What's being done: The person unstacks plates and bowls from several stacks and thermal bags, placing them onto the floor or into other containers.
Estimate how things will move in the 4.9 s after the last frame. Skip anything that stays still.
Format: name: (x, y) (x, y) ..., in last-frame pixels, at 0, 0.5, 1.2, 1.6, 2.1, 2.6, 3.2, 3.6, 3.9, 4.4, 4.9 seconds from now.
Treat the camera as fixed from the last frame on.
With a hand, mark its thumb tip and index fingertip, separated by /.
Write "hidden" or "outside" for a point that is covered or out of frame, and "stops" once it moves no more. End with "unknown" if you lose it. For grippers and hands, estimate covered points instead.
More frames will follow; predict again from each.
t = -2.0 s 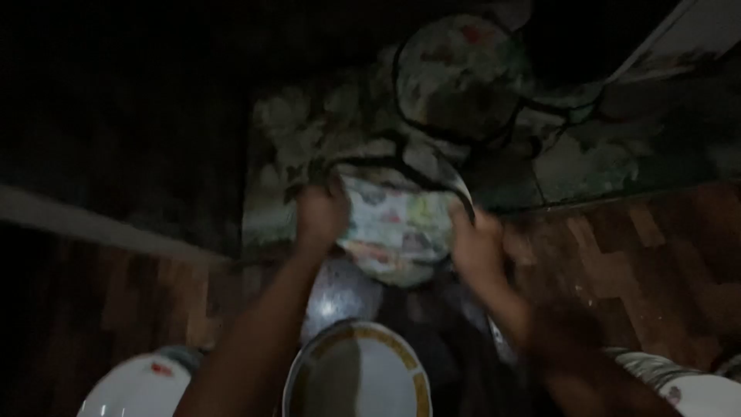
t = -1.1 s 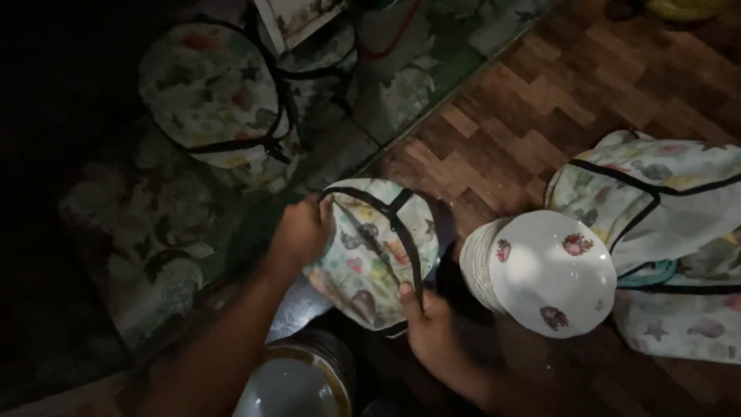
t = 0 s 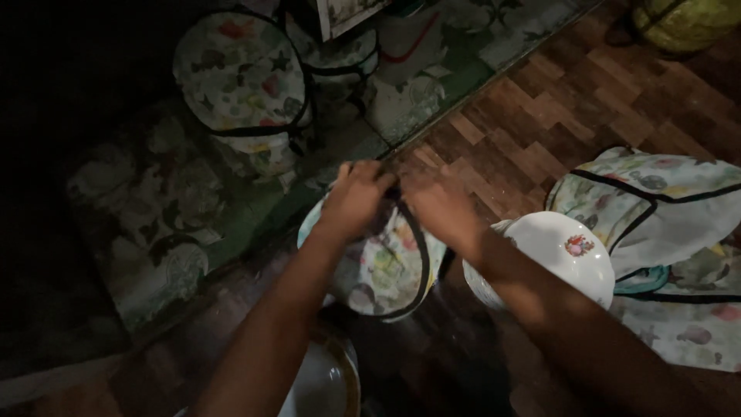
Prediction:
patterned zip bag with teal-edged lid: (376, 253) (374, 249) (376, 254) (375, 254) (364, 241) (370, 247) (366, 223) (369, 226) (372, 223) (382, 222) (374, 228)
left hand: (376, 193)/(389, 175) (388, 181)/(381, 175) (373, 191)/(378, 178) (366, 180)/(365, 173) (319, 178)/(316, 169) (422, 205)/(393, 239) (411, 175)/(391, 195) (405, 247)/(359, 264) (393, 274)/(381, 271) (326, 224)/(321, 224) (280, 221)/(274, 225)
right hand: (413, 197)/(408, 184) (422, 177)/(421, 179) (390, 202)/(407, 200) (402, 195)/(418, 200) (429, 252)/(443, 265) (428, 254)/(435, 276) (377, 301)/(377, 319) (387, 299)/(384, 310) (385, 306)/(385, 306) (354, 304)/(364, 305) (412, 316)/(399, 301)

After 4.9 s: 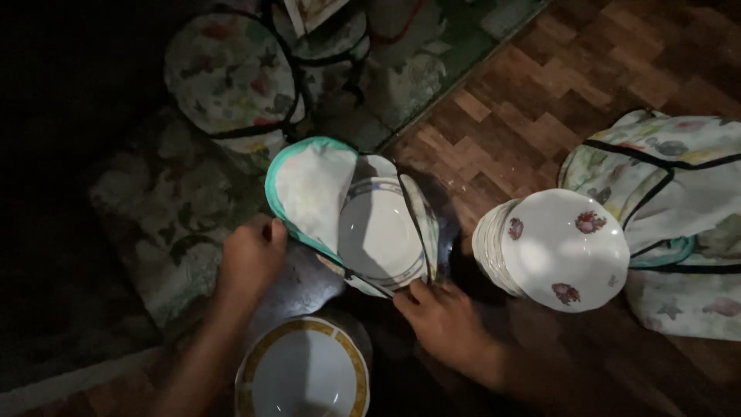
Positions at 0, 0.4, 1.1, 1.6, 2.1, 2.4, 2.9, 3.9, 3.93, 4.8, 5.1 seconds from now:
patterned zip bag with teal-edged lid: (374, 226) (381, 222) (381, 236) (377, 242) (382, 238) (385, 243) (389, 244) (381, 235) (382, 235) (359, 245) (363, 246)
left hand: (279, 222)/(275, 226) (364, 271)/(370, 267) (372, 161)/(369, 157) (366, 186)/(368, 176) (325, 177)/(324, 178) (307, 229)/(299, 235) (312, 236)/(314, 243) (334, 223)/(330, 228) (335, 224)/(329, 229) (240, 229)/(236, 234) (226, 230)/(210, 223)
right hand: (415, 315)/(401, 299) (398, 296)/(408, 270) (397, 258)/(389, 233) (418, 226)/(437, 178) (405, 179)/(397, 169) (406, 171)/(405, 166) (396, 189)/(396, 165) (417, 212)/(442, 220) (422, 212)/(445, 221) (220, 289)/(217, 268) (376, 219)/(389, 207)

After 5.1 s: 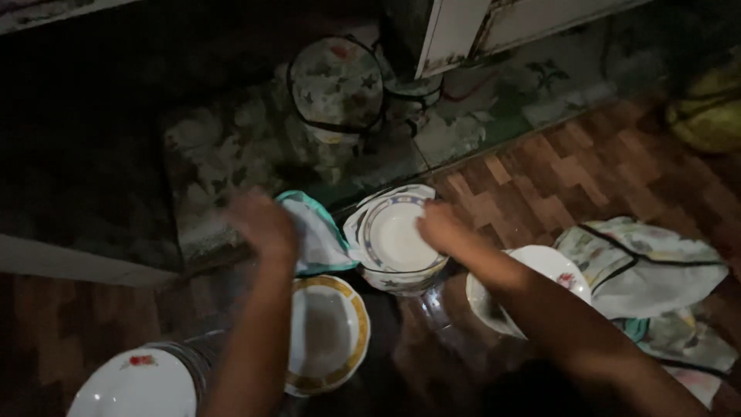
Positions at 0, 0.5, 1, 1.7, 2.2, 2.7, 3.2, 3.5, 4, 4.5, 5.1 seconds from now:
patterned zip bag with teal-edged lid: (396, 243) (413, 248) (451, 250) stops
blue-rimmed white bowl: (404, 235) (406, 236) (426, 222) (517, 268) (464, 368) (476, 331) (481, 329) (493, 334) (571, 297) (571, 297) hidden
blue-rimmed white bowl: hidden hidden hidden (454, 233) (446, 228) (446, 230) (470, 237) (485, 233) (550, 351) (491, 331) (481, 325)
left hand: (282, 207)/(269, 199) (370, 235)/(369, 235) (393, 221)/(381, 223) (422, 244)/(408, 239) (413, 239)/(391, 239) (409, 235)/(398, 236) (425, 240)/(416, 245) (434, 240)/(418, 252) (515, 330)/(497, 329) (456, 328)/(453, 329) (460, 329)/(457, 332)
right hand: (418, 220)/(427, 213) (442, 223)/(457, 219) (471, 190)/(472, 202) (583, 282)/(586, 312) (504, 366)/(503, 388) (505, 340)/(498, 354) (498, 337)/(499, 348) (501, 347)/(507, 354) (579, 367)/(565, 380) (520, 346)/(517, 348) (510, 336)/(516, 346)

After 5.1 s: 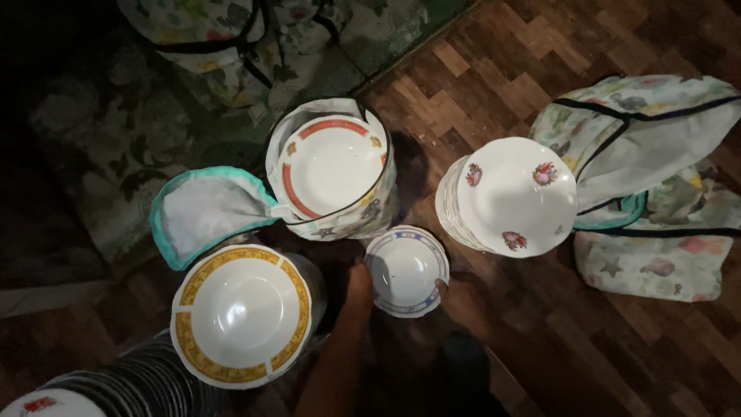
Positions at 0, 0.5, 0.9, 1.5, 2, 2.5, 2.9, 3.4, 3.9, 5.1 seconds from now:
patterned zip bag with teal-edged lid: (335, 180) (335, 180) (321, 170) (317, 178) (302, 198) stops
blue-rimmed white bowl: (406, 272) (383, 269) (383, 269) (383, 269) (383, 269) (383, 269) (383, 269) hidden hidden hidden
red-rimmed white bowl: (335, 164) (335, 164) (319, 155) (288, 145) (400, 235) (406, 305) (401, 289) (399, 277) (380, 284) (380, 284)
stack of white floral plates: (511, 197) (511, 197) (511, 197) (511, 197) (511, 197) (511, 197) (511, 197) (511, 197) (511, 197) (473, 181)
left hand: (388, 278)/(387, 280) (327, 158)/(312, 166) (279, 166)/(264, 173) (246, 130)/(245, 130) (344, 206)/(350, 203) (366, 301)/(363, 291) (375, 322)/(359, 274) (354, 269)/(364, 271) (395, 255)/(384, 251) (402, 183)/(418, 177)
right hand: (437, 280)/(447, 289) (373, 255)/(397, 252) (323, 192)/(342, 181) (330, 200)/(342, 172) (475, 260)/(454, 248) (449, 314)/(445, 316) (439, 288)/(436, 287) (434, 273)/(440, 285) (443, 269)/(446, 279) (538, 254)/(528, 264)

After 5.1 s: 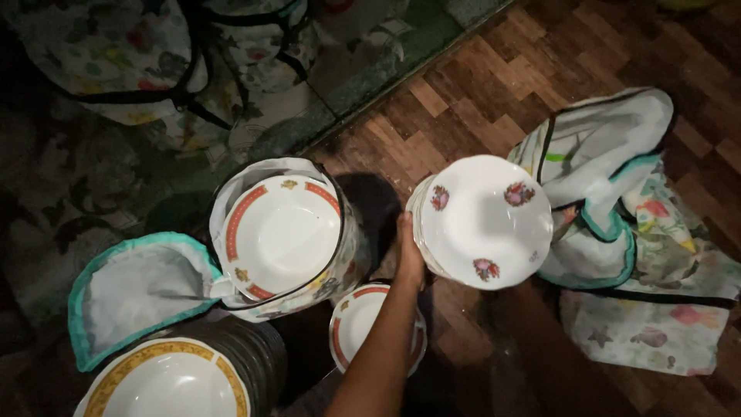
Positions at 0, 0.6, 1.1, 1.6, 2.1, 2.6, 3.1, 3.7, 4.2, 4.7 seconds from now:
red-rimmed white bowl: (284, 235) (284, 235) (310, 244) (274, 238) (426, 389) (405, 340) (402, 318) (399, 333) stops
bright red-rimmed white bowl: hidden hidden hidden (294, 260) (294, 260) (294, 260) (294, 260) (294, 260) (310, 239) (305, 228)
stack of white floral plates: (483, 221) (503, 224) stops
left hand: (405, 216)/(420, 208) (434, 245)/(422, 252) (282, 229)/(257, 234) (233, 211)/(239, 221) (343, 343)/(358, 333) (364, 341)/(358, 339) (367, 325)/(366, 327) (407, 374)/(386, 373) (270, 247)/(273, 246) (271, 234)/(270, 236)
right hand: (542, 290)/(531, 298) (506, 259)/(493, 266) (483, 320)/(470, 317) (447, 327)/(437, 323) (510, 346)/(500, 329) (451, 323)/(452, 324) (441, 317)/(447, 316) (397, 318)/(406, 299) (375, 202)/(389, 201) (355, 201)/(383, 194)

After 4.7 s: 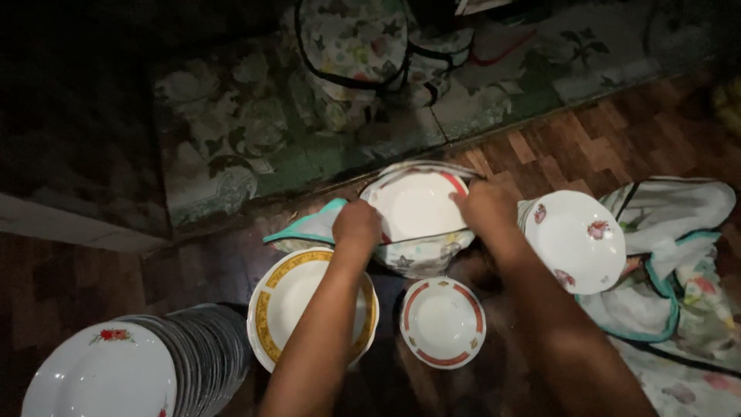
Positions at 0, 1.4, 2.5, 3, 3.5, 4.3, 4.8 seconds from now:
bright red-rimmed white bowl: (418, 208) (464, 331) (502, 306) stops
red-rimmed white bowl: hidden (431, 212) (431, 212) (406, 204) (403, 205) (490, 341) (446, 338)
left hand: (371, 213)/(366, 215) (418, 305)/(414, 315) (457, 254)/(442, 267) (365, 192)/(359, 183) (353, 204)/(347, 201) (449, 306)/(432, 302) (406, 317)/(402, 320)
right hand: (453, 200)/(473, 201) (494, 335)/(490, 343) (492, 251)/(500, 255) (446, 196)/(447, 200) (444, 198)/(458, 203) (550, 345)/(539, 342) (492, 337)/(491, 345)

